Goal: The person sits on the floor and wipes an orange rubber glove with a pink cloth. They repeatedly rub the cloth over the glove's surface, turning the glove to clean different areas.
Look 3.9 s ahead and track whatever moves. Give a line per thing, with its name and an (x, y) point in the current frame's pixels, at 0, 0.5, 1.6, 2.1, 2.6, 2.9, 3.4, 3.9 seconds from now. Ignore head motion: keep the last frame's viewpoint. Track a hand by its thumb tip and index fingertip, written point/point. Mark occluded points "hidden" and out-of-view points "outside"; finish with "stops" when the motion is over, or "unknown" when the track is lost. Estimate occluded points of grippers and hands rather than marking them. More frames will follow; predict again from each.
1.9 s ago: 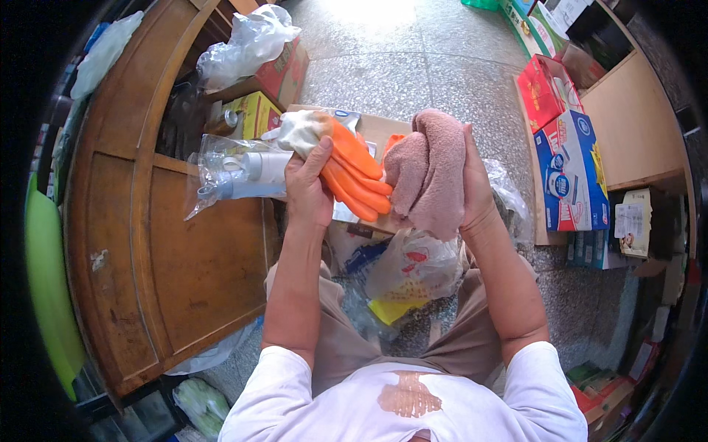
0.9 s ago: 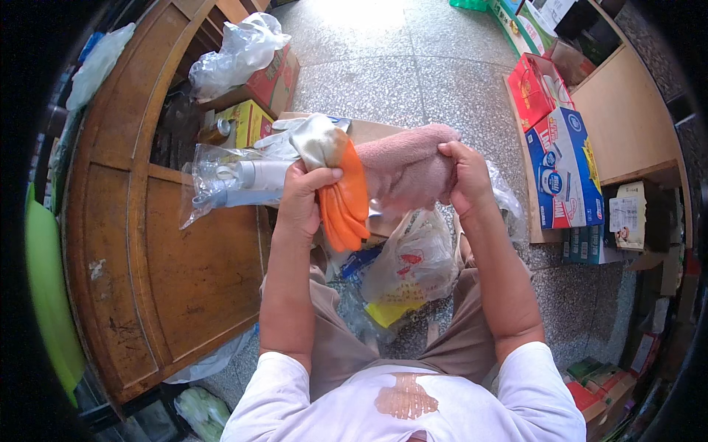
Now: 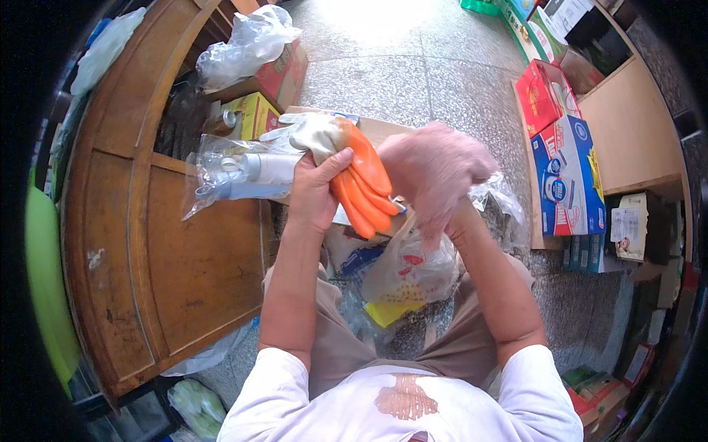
orange rubber glove with white cuff: (354, 168) (362, 179) (362, 185) (354, 175) (355, 170) (367, 174) (371, 180) (360, 178)
pink cloth: (436, 172) (416, 181) (419, 192) (441, 188) (419, 195) (418, 187) (419, 192) (418, 198)
left hand: (347, 150)/(339, 132) (375, 162)/(367, 147) (372, 170)/(369, 153) (352, 151)/(347, 138) (352, 148)/(346, 140) (381, 164)/(373, 158) (384, 165)/(381, 153) (364, 156)/(357, 142)
right hand: (404, 197)/(394, 168) (379, 177)/(383, 164) (390, 167)/(383, 167) (423, 164)/(410, 164) (386, 223)/(376, 187) (394, 195)/(387, 178) (380, 177)/(378, 170) (396, 175)/(382, 172)

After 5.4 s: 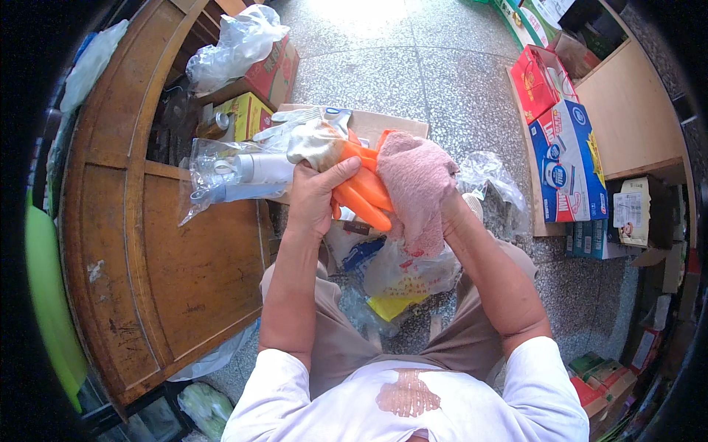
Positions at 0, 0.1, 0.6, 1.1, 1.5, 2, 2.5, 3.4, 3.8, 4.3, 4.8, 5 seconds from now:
orange rubber glove with white cuff: (350, 175) (347, 177) (348, 177) (347, 175) (336, 168) (328, 160) (344, 155) (356, 173) (349, 176) (343, 173) (337, 168) (329, 163)
pink cloth: (418, 183) (409, 183) (403, 182) (413, 187) (422, 188) (429, 172) (401, 181) (407, 187) (404, 192) (407, 203) (417, 200) (426, 195)
left hand: (354, 159)/(345, 140) (357, 161)/(347, 142) (353, 154)/(351, 141) (338, 147)/(336, 137) (317, 137)/(320, 135) (324, 140)/(309, 133) (361, 151)/(353, 140) (359, 154)/(354, 141) (347, 148)/(343, 136) (331, 145)/(327, 133) (323, 142)/(322, 133) (306, 140)/(308, 132)
right hand: (379, 182)/(370, 161) (376, 182)/(371, 163) (377, 192)/(372, 160) (388, 167)/(375, 157) (389, 206)/(375, 179) (400, 182)/(391, 154) (367, 183)/(364, 154) (371, 165)/(364, 162) (386, 160)/(370, 164) (393, 168)/(375, 174) (392, 180)/(382, 181) (396, 210)/(390, 209)

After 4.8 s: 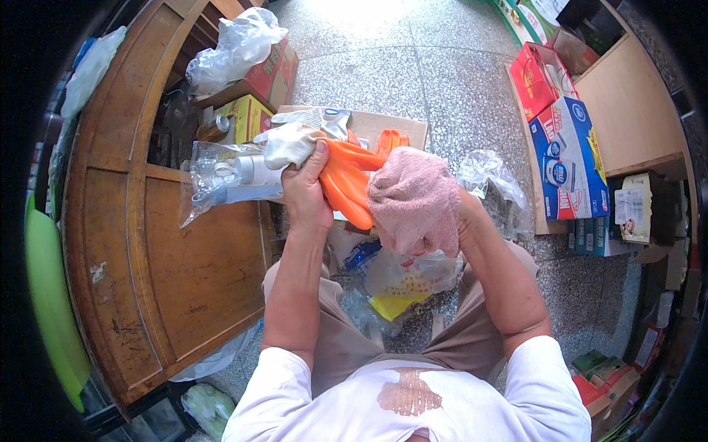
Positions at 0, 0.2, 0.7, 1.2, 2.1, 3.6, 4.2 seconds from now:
orange rubber glove with white cuff: (334, 168) (326, 164) (324, 161) (346, 153) (324, 154) (341, 157) (324, 154)
pink cloth: (414, 199) (424, 194) (422, 185) (408, 190) (431, 177) (396, 201) (404, 202)
left hand: (320, 142)/(319, 133) (303, 141)/(306, 133) (310, 136)/(302, 131) (362, 169)/(360, 158) (312, 144)/(309, 138) (334, 145)/(341, 139) (303, 136)/(310, 130)
right hand: (389, 179)/(379, 181) (393, 210)/(388, 208) (381, 195)/(380, 181) (371, 198)/(363, 180) (412, 154)/(402, 138) (374, 175)/(364, 181) (384, 185)/(374, 194)

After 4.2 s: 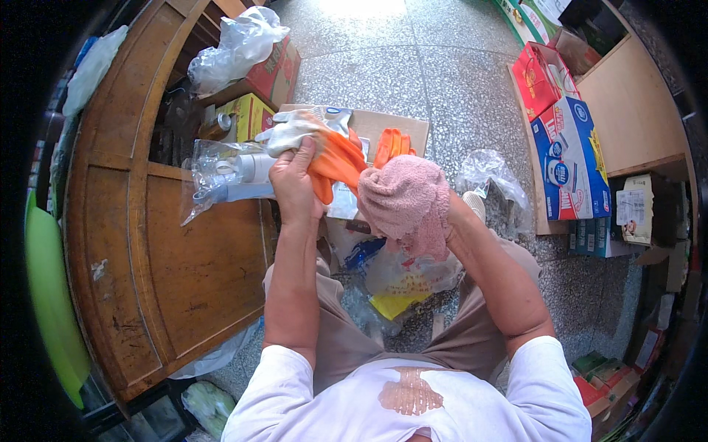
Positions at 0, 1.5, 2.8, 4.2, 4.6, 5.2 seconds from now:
orange rubber glove with white cuff: (325, 152) (331, 152) (354, 176) (379, 183) (377, 184) (350, 157)
pink cloth: (405, 201) (397, 215) (416, 198) (430, 171) stops
left hand: (304, 134)/(311, 128) (311, 134)/(317, 125) (349, 154)/(354, 142) (379, 160)/(379, 153) (380, 165)/(385, 160) (343, 148)/(341, 139)
right hand: (385, 184)/(375, 193) (369, 212)/(368, 208) (383, 173)/(375, 170) (390, 155)/(394, 153) (411, 147)/(400, 148) (412, 138)/(407, 150)

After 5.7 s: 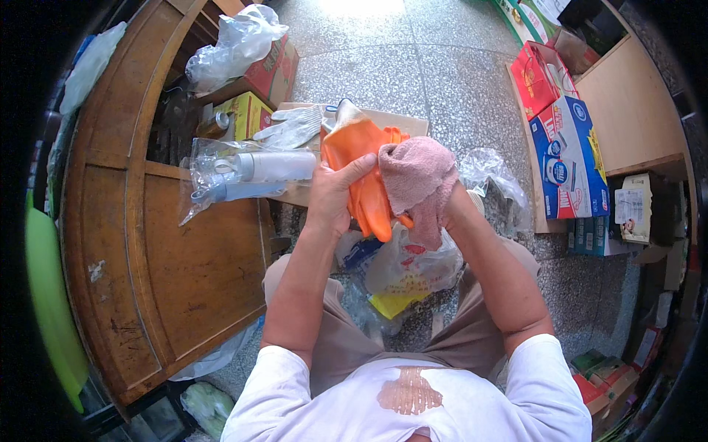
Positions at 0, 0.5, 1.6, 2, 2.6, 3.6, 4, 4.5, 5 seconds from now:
orange rubber glove with white cuff: (358, 161) (336, 162) (350, 163) (312, 147) (353, 130) (364, 163) (373, 167) (380, 171) (380, 171)
pink cloth: (418, 183) (425, 188) (416, 193) (426, 192) (406, 173) (489, 150) (487, 151) (482, 151) (462, 150)
orange rubber glove with white cuff: (330, 117) (330, 117) (330, 117) (330, 117) (330, 117) (330, 117) (330, 117) (344, 137) (328, 108)
left hand: (367, 155)/(366, 144) (333, 142)/(331, 138) (347, 146)/(348, 140) (300, 135)/(300, 130) (368, 152)/(375, 141) (351, 167)/(348, 155) (385, 174)/(389, 172) (332, 130)/(316, 129) (311, 103)/(309, 103)
right hand: (384, 180)/(382, 169) (399, 167)/(393, 168) (396, 168)/(383, 166) (405, 173)/(395, 169) (382, 176)/(384, 150) (509, 116)/(487, 112) (510, 119)/(489, 112) (498, 118)/(461, 119) (476, 115)/(449, 113)

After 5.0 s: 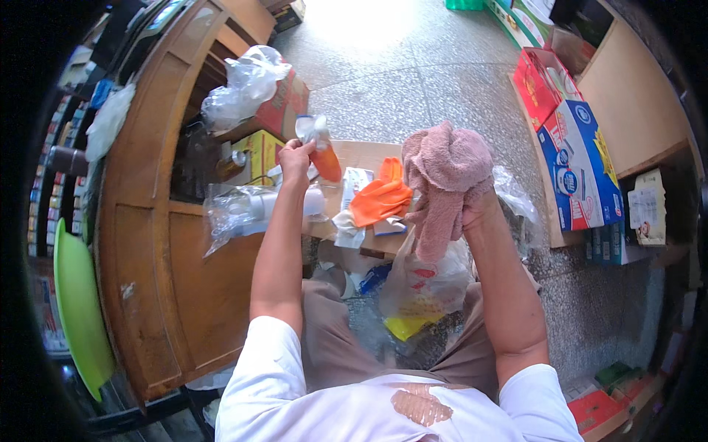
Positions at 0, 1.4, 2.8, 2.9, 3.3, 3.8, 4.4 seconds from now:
pink cloth: (445, 179) (422, 182) (433, 174) (418, 178) (401, 201) (404, 175) (418, 204)
orange rubber glove with white cuff: (321, 150) (257, 190) (290, 200) (294, 202) (319, 198) (298, 191) (294, 182)
left hand: (314, 141)/(312, 140) (275, 178)/(314, 137) (336, 197)/(323, 162) (351, 200)/(337, 162) (358, 194)/(352, 171) (332, 179)/(352, 167) (303, 175)/(318, 156)
right hand: (454, 142)/(429, 143) (396, 162)/(399, 139) (463, 133)/(440, 123) (441, 149)/(424, 139) (392, 191)/(385, 164) (366, 222)/(359, 206) (412, 179)/(410, 158)

